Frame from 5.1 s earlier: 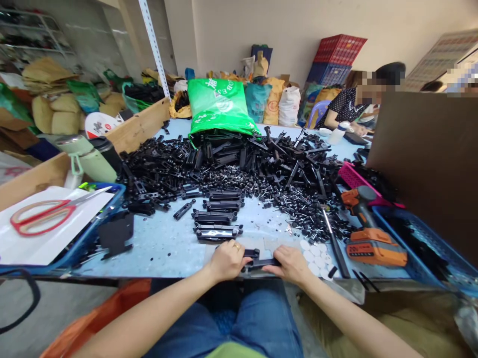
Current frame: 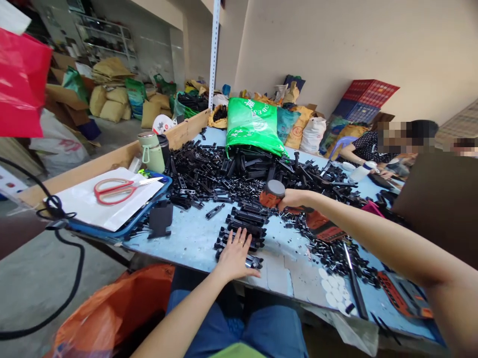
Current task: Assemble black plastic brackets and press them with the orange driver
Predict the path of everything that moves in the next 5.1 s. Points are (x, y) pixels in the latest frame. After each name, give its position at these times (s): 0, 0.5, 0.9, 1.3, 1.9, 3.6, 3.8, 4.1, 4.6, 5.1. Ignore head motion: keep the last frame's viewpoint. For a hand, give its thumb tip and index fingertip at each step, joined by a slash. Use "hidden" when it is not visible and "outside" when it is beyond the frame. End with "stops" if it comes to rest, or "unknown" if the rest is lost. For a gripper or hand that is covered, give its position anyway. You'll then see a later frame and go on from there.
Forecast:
orange cordless driver: (299, 208) (300, 208) (300, 208) (297, 214) (295, 227) (410, 272) (396, 266) stops
bunch of black plastic brackets: (243, 234) (243, 234) (243, 234) (243, 234) (243, 234) (243, 234) (243, 234) (241, 234) (233, 257) (155, 333)
black folding bracket: (249, 264) (249, 264) (249, 264) (249, 264) hidden (248, 257) (240, 256) (243, 258) (228, 283) hidden

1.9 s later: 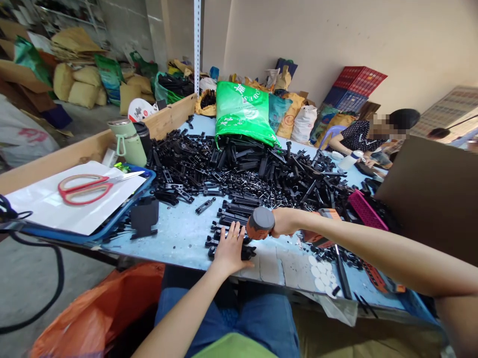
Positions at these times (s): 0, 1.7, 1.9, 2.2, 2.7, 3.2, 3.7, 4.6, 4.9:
orange cordless driver: (288, 225) (387, 257) (379, 253) stops
bunch of black plastic brackets: (233, 225) (233, 225) (233, 225) (233, 228) (225, 252) (145, 335) hidden hidden hidden
black folding bracket: hidden (238, 252) (231, 251) (234, 254) (219, 280) hidden hidden hidden hidden
left hand: (254, 266)/(244, 229) (238, 254)/(236, 247) (216, 251)/(215, 247) (217, 251)/(215, 242) (212, 282)/(208, 275) (122, 332)/(145, 316) (106, 313)/(108, 313) (172, 194)/(178, 193) (181, 197)/(182, 193)
right hand: (277, 238)/(271, 235) (359, 233)/(368, 239) unknown

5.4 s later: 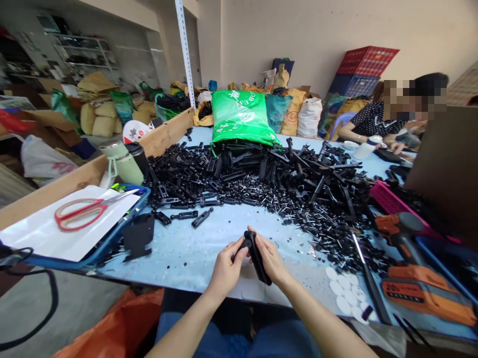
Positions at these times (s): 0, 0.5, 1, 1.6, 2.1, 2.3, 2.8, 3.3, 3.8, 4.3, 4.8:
black plastic channel bar: (258, 259) (277, 272) (269, 254) (263, 260) (256, 264) (254, 269) (240, 266) (239, 270) (233, 271) (248, 264) (248, 264)
short black ball-end link: (240, 247) (232, 231) (252, 253) (252, 245) (246, 245) hidden hidden hidden hidden (236, 282) (236, 282)
black forked plastic arm: hidden hidden hidden hidden hidden hidden (312, 192) (284, 288) (280, 280) (286, 277) (290, 280)
left hand: (245, 249)/(246, 237) (243, 239)/(246, 226) (253, 260)/(258, 248) (251, 250)/(257, 238) (245, 248)/(250, 238) (246, 260)/(256, 246) (251, 271)/(257, 259) (269, 299)/(262, 268) (263, 289)/(256, 270) (241, 197)/(241, 193) (230, 203)/(230, 202)
right hand: (258, 237)/(248, 227) (264, 261)/(256, 248) (266, 262)/(258, 241) (259, 259)/(262, 234) (250, 255)/(249, 237) (273, 220)/(273, 213) (307, 208)/(309, 205) (277, 295)/(282, 288) (273, 286)/(279, 280) (281, 285)/(284, 277) (280, 202)/(278, 199)

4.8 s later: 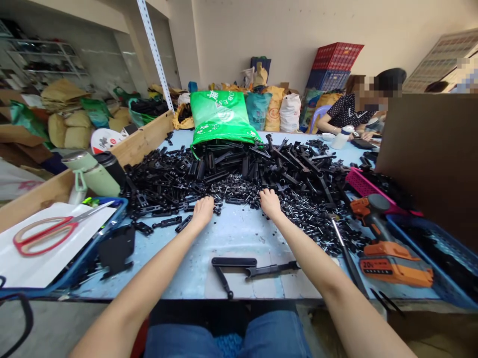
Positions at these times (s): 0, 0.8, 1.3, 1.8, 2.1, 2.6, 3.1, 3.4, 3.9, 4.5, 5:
black plastic channel bar: (235, 262) (234, 261) (235, 261) (235, 260) (235, 262) (242, 259) (255, 277) (225, 220) stops
short black ball-end link: (223, 281) (222, 278) (222, 280) (222, 280) (222, 281) (234, 280) hidden hidden hidden hidden hidden
black forked plastic arm: (272, 270) (272, 270) (272, 270) (272, 270) (272, 270) (261, 271) hidden hidden hidden hidden hidden
small metal pin: hidden hidden (263, 217) (257, 243) (253, 259) hidden hidden hidden hidden hidden hidden
black plastic channel bar: hidden hidden hidden hidden hidden hidden hidden (243, 167) (241, 218) (241, 249) (235, 249)
short black ball-end link: (183, 223) (183, 223) (183, 223) (183, 223) (183, 223) (183, 223) (183, 223) (183, 223) (185, 223) (222, 240) (227, 238)
left hand: (213, 203)/(214, 202) (215, 252)/(212, 259) (216, 251)/(216, 249) (219, 255)/(221, 256) (219, 254)/(220, 255) (246, 271)/(241, 257) (232, 278)/(249, 256) (241, 223)/(233, 210) (181, 229)/(180, 225) (220, 243)/(225, 230) (223, 246)/(225, 229)
right hand: (263, 197)/(261, 194) (272, 217)/(270, 215) (264, 222)/(263, 217) (262, 240)/(262, 238) (257, 257)/(255, 260) (265, 273)/(274, 263) (243, 246)/(235, 237) (240, 178)/(242, 172) (262, 231)/(250, 226) (238, 236)/(233, 225) (235, 248)/(231, 228)

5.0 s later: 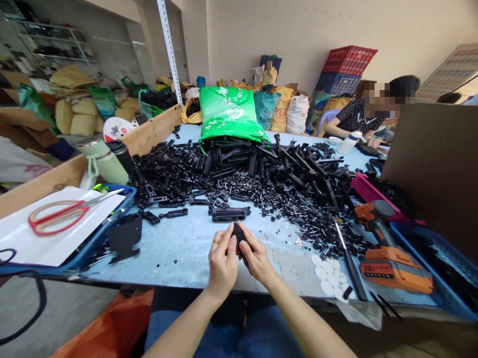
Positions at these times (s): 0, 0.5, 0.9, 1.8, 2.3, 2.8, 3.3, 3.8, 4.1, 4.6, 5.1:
black plastic channel bar: (241, 244) (245, 257) (233, 253) (223, 256) (220, 260) (237, 258) stops
short black ball-end link: (235, 233) (229, 259) (225, 276) hidden hidden (228, 276) (230, 270) stops
black forked plastic arm: hidden hidden (293, 183) (263, 271) (258, 265) (263, 264) (271, 264) stops
small metal pin: hidden hidden hidden hidden hidden hidden hidden (264, 221) (259, 246) (255, 255) hidden
left hand: (232, 239)/(234, 224) (233, 256)/(245, 244) (229, 255)/(237, 243) (243, 259)/(244, 254) (245, 274)/(243, 255) (235, 240)/(237, 228) (213, 196)/(212, 198) (198, 237)/(199, 236) (195, 244)/(196, 238) (223, 245)/(220, 255) (228, 249)/(222, 252)
right hand: (242, 243)/(239, 223) (279, 195)/(280, 186) (294, 196)/(294, 191) (265, 276)/(267, 270) (255, 271)/(258, 266) (262, 270)/(264, 264) (265, 221)/(265, 217) (264, 224)/(262, 222) (262, 248)/(259, 249) (260, 259)/(254, 256) (262, 261)/(254, 256)

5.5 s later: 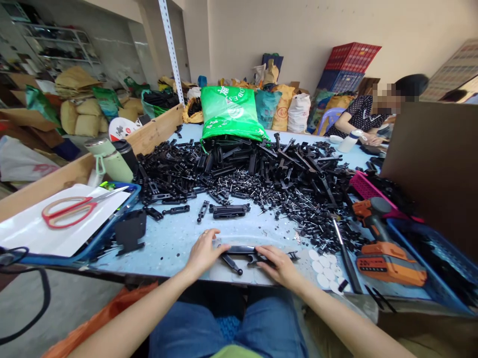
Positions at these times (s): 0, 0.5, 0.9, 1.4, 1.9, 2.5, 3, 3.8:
black plastic channel bar: (239, 250) (254, 307) (245, 247) (228, 219) stops
black forked plastic arm: (270, 259) (290, 305) hidden hidden hidden hidden hidden hidden
black plastic channel bar: hidden hidden hidden (222, 163) (228, 221) (250, 248) (239, 243) (237, 252)
short black ball-end link: (202, 211) (202, 211) (202, 211) (203, 205) (200, 209) (227, 243) (232, 228) (235, 272)
left hand: (233, 250)/(227, 237) (248, 284)/(251, 299) (247, 264)/(246, 241) (205, 210)/(205, 202) (202, 214)/(202, 207) (233, 242)/(235, 230) (229, 237)/(231, 225) (236, 253)/(242, 244)
right hand: (263, 264)/(258, 248) (292, 294)/(279, 300) (247, 216)/(241, 211) (224, 174)/(221, 172) (236, 234)/(231, 218) (246, 239)/(239, 225) (237, 246)/(235, 226) (279, 186)/(286, 180)

